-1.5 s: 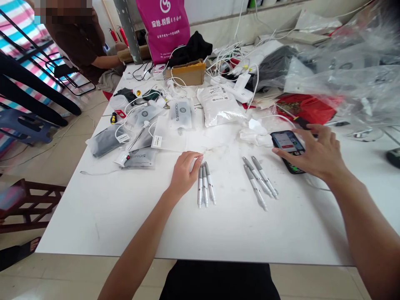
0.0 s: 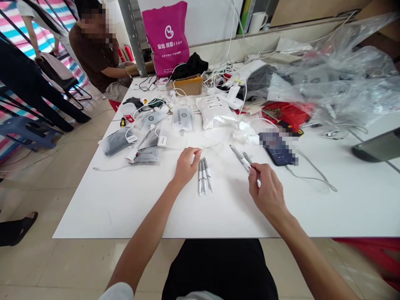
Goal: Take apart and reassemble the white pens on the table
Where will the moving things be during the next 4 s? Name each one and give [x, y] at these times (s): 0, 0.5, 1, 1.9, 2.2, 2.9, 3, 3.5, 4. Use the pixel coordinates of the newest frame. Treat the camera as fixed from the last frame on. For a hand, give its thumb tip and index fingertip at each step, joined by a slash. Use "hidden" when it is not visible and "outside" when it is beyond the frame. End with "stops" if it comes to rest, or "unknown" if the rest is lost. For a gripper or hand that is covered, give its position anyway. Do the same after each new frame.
white pen with grey grip: [244, 163] [203, 150] [204, 155] [205, 156] [207, 155] [210, 154] [211, 154] [212, 154] [209, 155]
left hand: [200, 154]/[203, 153] [197, 148]/[200, 140] [200, 149]/[200, 152] [200, 150]/[198, 151] [198, 147]/[202, 147] [201, 148]/[206, 145] [202, 148]/[208, 144] [206, 151]/[207, 151] [205, 150]/[203, 151]
right hand: [250, 172]/[247, 167] [207, 154]/[208, 156] [209, 161]/[210, 165] [211, 160]/[212, 163] [213, 158]/[212, 164] [215, 154]/[214, 166] [216, 153]/[216, 166] [217, 152]/[224, 166] [213, 155]/[216, 165]

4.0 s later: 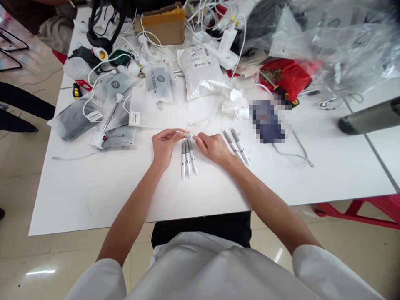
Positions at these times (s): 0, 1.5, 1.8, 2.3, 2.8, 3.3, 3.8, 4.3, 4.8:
white pen with grey grip: [191, 137] [193, 134] [193, 134] [191, 134] [186, 130] [180, 127] [183, 126] stops
left hand: [185, 132]/[183, 132] [193, 133]/[190, 130] [193, 135]/[193, 131] [192, 133]/[188, 134] [183, 126]/[181, 130] [165, 119]/[171, 125] [163, 118]/[169, 124] [163, 118]/[168, 124] [166, 119]/[170, 124]
right hand: [195, 138]/[200, 146] [196, 138]/[197, 138] [196, 139]/[194, 136] [197, 138]/[193, 137] [200, 136]/[194, 132] [205, 135]/[194, 128] [204, 133]/[201, 125] [204, 132]/[203, 128] [199, 135]/[197, 130]

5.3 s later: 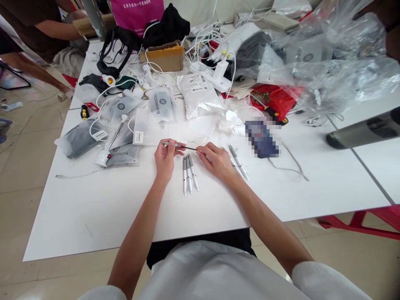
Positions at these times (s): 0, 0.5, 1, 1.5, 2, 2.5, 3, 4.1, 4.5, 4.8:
white pen with grey grip: [187, 148] [196, 153] [195, 153] [194, 153] [192, 152] [192, 152] [197, 148] [216, 145] [235, 156] [235, 157]
left hand: [174, 141]/[176, 144] [197, 154]/[195, 150] [198, 154]/[195, 151] [196, 154]/[195, 152] [193, 153]/[191, 151] [191, 152]/[189, 149] [193, 152]/[190, 144] [195, 154]/[194, 147] [167, 141]/[175, 142] [166, 140]/[175, 142]
right hand: [200, 153]/[197, 151] [199, 156]/[201, 154] [199, 157]/[198, 153] [200, 157]/[197, 155] [198, 156]/[197, 155] [203, 149]/[200, 154] [213, 141]/[213, 145] [233, 130]/[225, 139] [249, 130]/[247, 144] [249, 130]/[246, 145]

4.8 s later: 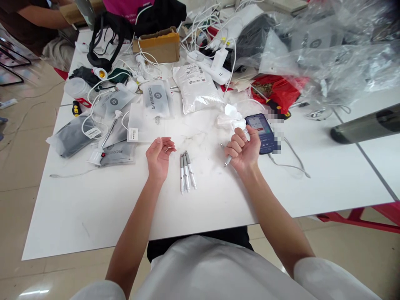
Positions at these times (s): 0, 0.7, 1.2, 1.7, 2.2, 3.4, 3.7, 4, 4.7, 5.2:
white pen with grey grip: [234, 153] [220, 139] [206, 169] [195, 174] [203, 174] stops
white pen with grey grip: [230, 159] [230, 159] [230, 159] [230, 159] [228, 156] [202, 141] [201, 141] [196, 142] [191, 147] [188, 146]
left hand: [160, 137]/[170, 140] [163, 140]/[172, 141] [171, 143]/[177, 145] [193, 158]/[194, 148] [193, 161]/[199, 156] [184, 147]/[185, 143] [182, 146]/[182, 141] [179, 147]/[178, 134] [184, 148]/[179, 139] [184, 146]/[183, 146]
right hand: [249, 125]/[245, 141] [240, 120]/[227, 132] [206, 181]/[200, 168] [199, 191]/[195, 174] [232, 160]/[232, 158] [196, 142]/[198, 139] [195, 143]/[198, 140] [193, 145]/[194, 142] [190, 149]/[191, 148] [192, 148]/[191, 147]

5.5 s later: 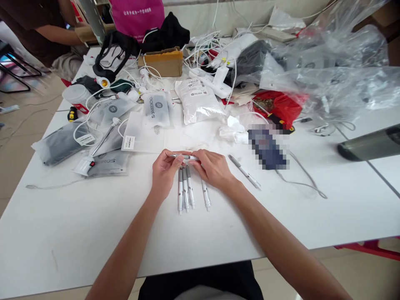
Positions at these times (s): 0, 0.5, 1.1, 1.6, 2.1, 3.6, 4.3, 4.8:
white pen with grey grip: [189, 157] [186, 157] [184, 156] [184, 150] [181, 150] [191, 158] [179, 153] [179, 153]
left hand: [184, 156]/[179, 161] [183, 155]/[178, 161] [179, 152]/[172, 161] [157, 144]/[162, 146] [156, 145]/[158, 144] [186, 158]/[182, 153] [172, 150]/[169, 149] [173, 152]/[172, 151]
right hand: [192, 161]/[193, 159] [192, 160]/[192, 158] [195, 159]/[195, 159] [200, 153]/[197, 153] [200, 154]/[197, 153] [192, 160]/[193, 156] [198, 155]/[198, 154] [195, 157]/[194, 154]

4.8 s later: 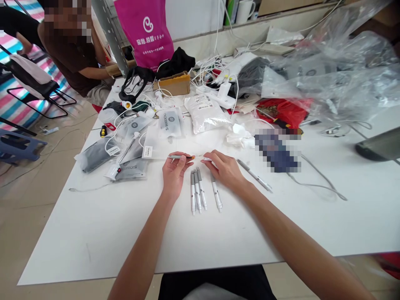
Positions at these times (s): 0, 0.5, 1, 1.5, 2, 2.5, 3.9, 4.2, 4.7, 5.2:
white pen with grey grip: [191, 157] [195, 159] [199, 162] [198, 161] [201, 159] [204, 161] [206, 162] [204, 163] [206, 163] [211, 156]
left hand: [186, 157]/[184, 156] [187, 158]/[185, 157] [194, 163]/[193, 160] [196, 165]/[191, 160] [200, 166]/[196, 162] [204, 168]/[200, 165] [205, 170]/[201, 167] [205, 171]/[201, 168] [207, 171]/[201, 166] [200, 166]/[199, 162]
right hand: [205, 161]/[204, 159] [204, 163]/[205, 161] [201, 164]/[206, 157] [203, 162]/[204, 159] [207, 160]/[205, 158] [204, 162]/[205, 154] [203, 164]/[209, 155] [203, 165]/[209, 158] [203, 162]/[211, 158] [212, 152]/[215, 149]

